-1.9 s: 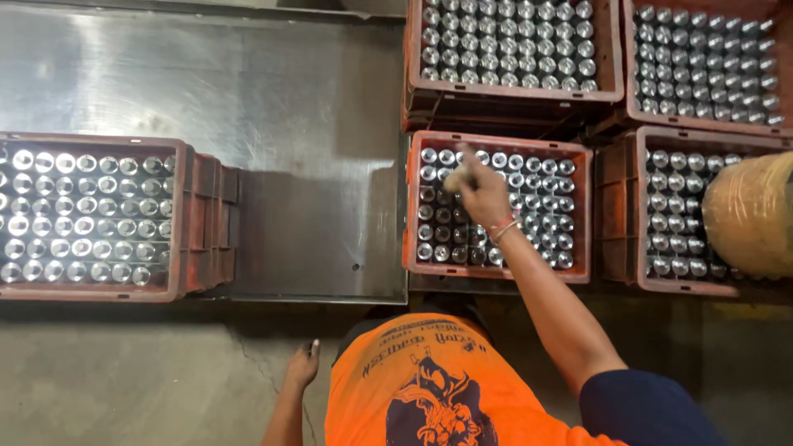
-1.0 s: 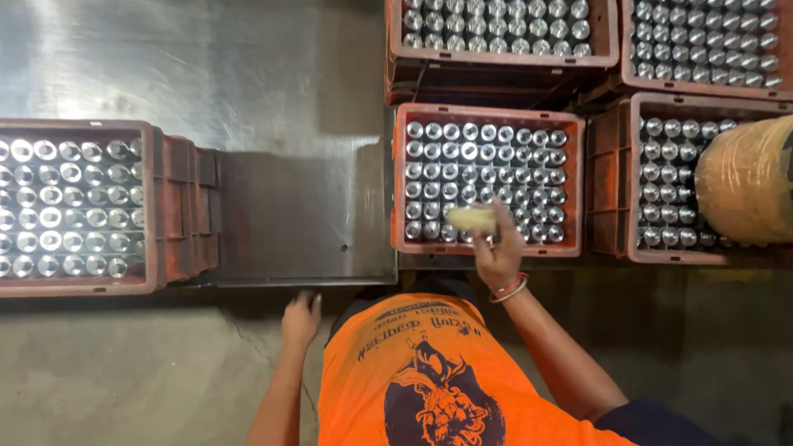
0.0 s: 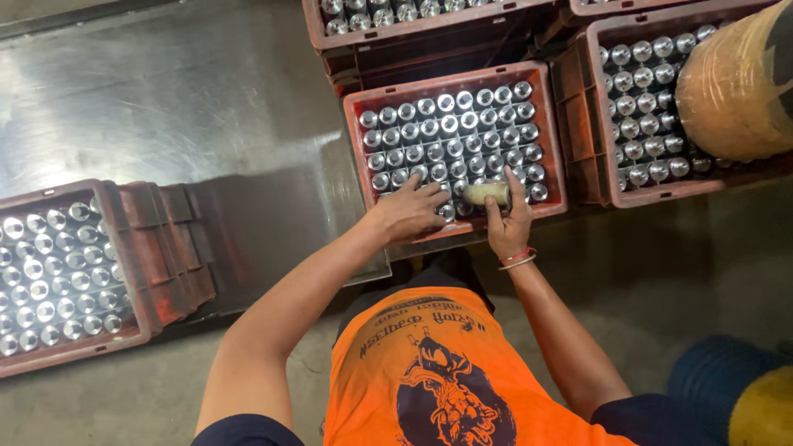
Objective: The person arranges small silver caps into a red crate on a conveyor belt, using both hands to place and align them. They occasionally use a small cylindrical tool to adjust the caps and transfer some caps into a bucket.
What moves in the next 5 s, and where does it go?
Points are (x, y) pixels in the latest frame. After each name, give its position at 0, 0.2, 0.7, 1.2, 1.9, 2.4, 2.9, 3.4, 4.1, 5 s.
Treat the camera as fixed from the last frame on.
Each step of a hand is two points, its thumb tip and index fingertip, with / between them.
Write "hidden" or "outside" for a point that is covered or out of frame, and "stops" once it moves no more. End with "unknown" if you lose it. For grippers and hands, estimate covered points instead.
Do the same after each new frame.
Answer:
small cream-headed mallet: (486, 193) (491, 194) (494, 195) (526, 203) outside outside (659, 182) (506, 235) (475, 170) (516, 156)
small black caps: hidden hidden hidden hidden hidden hidden hidden (457, 216) (365, 202) hidden
left hand: (428, 228)/(438, 226) (434, 226)/(448, 224) (431, 229)/(430, 226) (429, 227)/(428, 222) (438, 205)/(439, 194) (477, 218)/(474, 209) (589, 171)/(594, 142) (483, 219)/(474, 197) (379, 198)/(371, 187) (410, 213)/(408, 202)
right hand: (488, 196)/(507, 167) (494, 195)/(515, 168) (498, 196)/(519, 169) (535, 203)/(563, 180) outside outside unknown

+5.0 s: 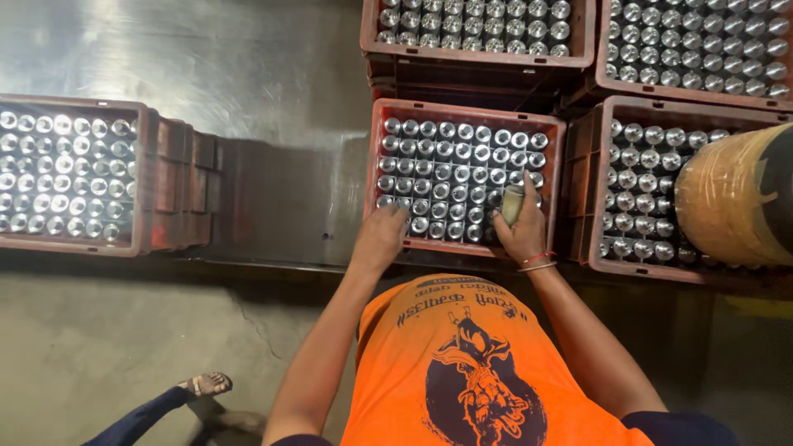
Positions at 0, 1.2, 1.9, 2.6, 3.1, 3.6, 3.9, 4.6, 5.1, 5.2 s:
small cream-headed mallet: (512, 204) (500, 208) (493, 208) (412, 214) (420, 206) (428, 158) (425, 136) (467, 110) (448, 162) (464, 168)
left hand: (402, 226)/(403, 215) (401, 220)/(402, 221) (400, 219)/(401, 210) (376, 208)/(359, 188) stops
right hand: (496, 212)/(527, 172) (500, 192)/(522, 179) (485, 202)/(516, 188) (414, 224)/(416, 198) (430, 206)/(424, 185) (438, 156)/(443, 131) (440, 126)/(443, 94) (460, 121)/(470, 86) (455, 173)/(459, 141) (459, 176)/(461, 150)

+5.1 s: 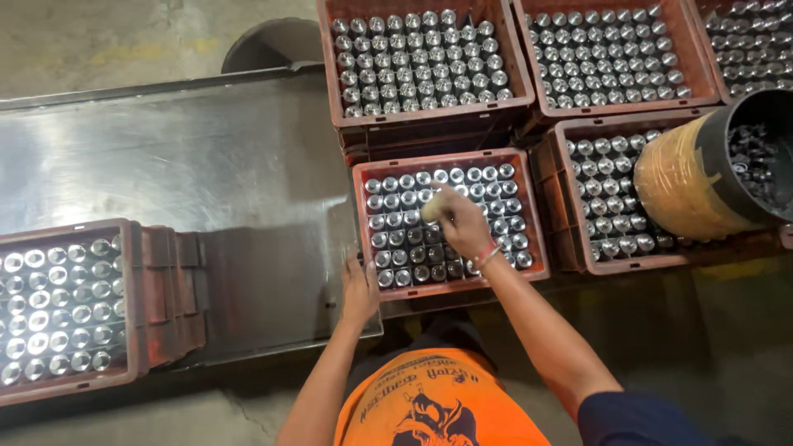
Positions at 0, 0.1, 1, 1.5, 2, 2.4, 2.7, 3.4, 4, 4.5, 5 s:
small cream-headed mallet: (435, 207) (450, 209) (467, 261) (479, 223) (446, 200) (449, 207) (451, 206) (448, 203) (450, 204) (452, 205) (483, 185)
left hand: (372, 264)/(354, 246) (373, 264)/(355, 246) (370, 264)/(356, 247) (370, 263)/(357, 244) (372, 257)/(361, 240) (371, 256)/(355, 237) (372, 250)/(356, 230) (374, 249)/(356, 227) (487, 350)/(511, 312) outside (399, 258)/(374, 233)
right hand: (443, 215)/(440, 186) (447, 216)/(445, 193) (458, 269)/(468, 249) (466, 238)/(460, 223) (440, 214)/(435, 186) (441, 212)/(445, 181) (441, 212)/(448, 181) (438, 209)/(447, 178) (439, 209)/(451, 178) (442, 210)/(455, 181) (473, 193)/(496, 166)

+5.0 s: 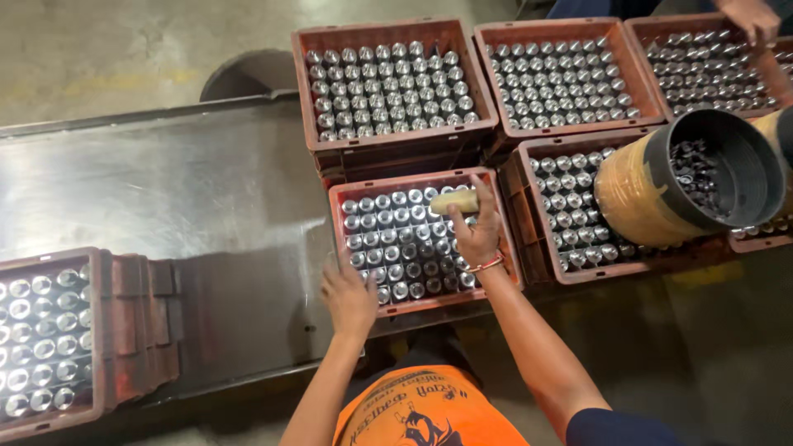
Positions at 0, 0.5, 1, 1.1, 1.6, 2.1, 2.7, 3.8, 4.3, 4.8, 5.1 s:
small cream-headed mallet: (455, 202) (428, 199) (435, 188) (446, 186) (452, 227) (471, 237) (485, 271) (476, 206) (459, 183) (477, 207) (483, 225)
right hand: (446, 210)/(466, 183) (427, 200)/(433, 168) (441, 181)/(440, 165) (442, 191)/(451, 159) (448, 230)/(458, 201) (462, 253)/(470, 234) (476, 286)/(486, 265) (466, 215)/(475, 206) (451, 189)/(462, 158) (472, 210)/(491, 181) (481, 228)/(497, 199)

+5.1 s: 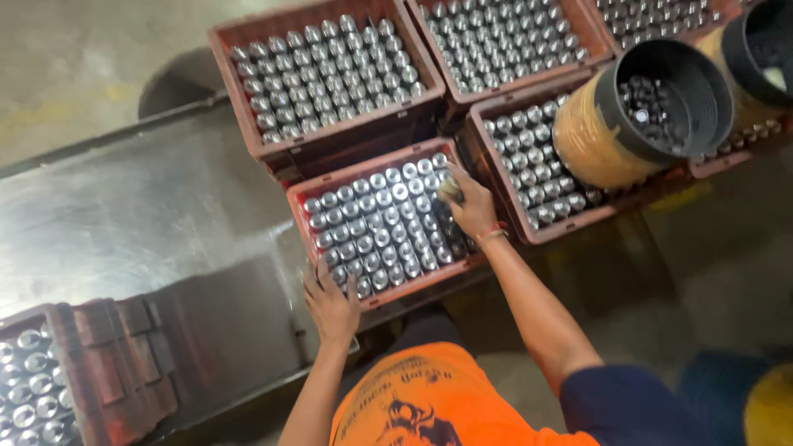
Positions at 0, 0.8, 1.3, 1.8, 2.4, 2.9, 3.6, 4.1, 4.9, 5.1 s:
small cream-headed mallet: (450, 190) (476, 220) (478, 244) (471, 204) (446, 176) (447, 163) (637, 85) (626, 100) stops
left hand: (354, 276)/(320, 257) (353, 278)/(317, 259) (354, 277)/(320, 258) (355, 277)/(319, 257) (356, 275)/(320, 256) (350, 278)/(323, 260) (341, 274)/(324, 263) (331, 262)/(315, 237) (338, 257)/(335, 244) (344, 252)/(339, 242)
right hand: (448, 193)/(459, 160) (471, 227)/(475, 216) (477, 245)/(481, 225) (470, 206)/(480, 186) (443, 172)/(442, 155) (448, 164)/(462, 134) (652, 84)/(655, 81) (409, 233)/(411, 219) (418, 220)/(423, 213) (435, 210)/(432, 210)

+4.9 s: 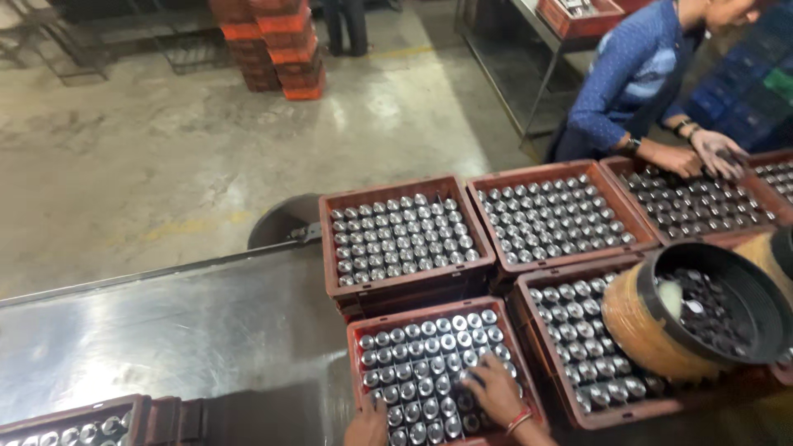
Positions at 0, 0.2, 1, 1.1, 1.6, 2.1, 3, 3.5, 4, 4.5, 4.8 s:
shiny metal cylinders: hidden hidden hidden hidden (473, 358) (489, 372) (466, 354) hidden hidden hidden hidden
shiny metal cylinders: hidden hidden hidden hidden hidden hidden (387, 408) (386, 382) hidden hidden hidden
shiny metal cylinders: hidden hidden hidden hidden hidden hidden hidden hidden (457, 342) (489, 332) (458, 349)
left hand: (383, 404)/(382, 389) (389, 400)/(386, 387) (399, 429)/(388, 421) (392, 424)/(382, 418) (399, 415)/(381, 404) (404, 427)/(396, 412) (376, 385)/(384, 388) (401, 405)/(396, 391) (397, 409)/(392, 384) (385, 370)/(376, 359) (385, 360)/(375, 356)
right hand: (465, 380)/(471, 372) (482, 373)/(479, 371) (458, 396)/(461, 384) (459, 385)/(465, 369) (463, 364)/(469, 354) (477, 343)/(477, 349) (458, 363)/(464, 350) (447, 365)/(453, 356) (447, 362)/(450, 352) (498, 315)/(481, 321) (453, 355)/(463, 328)

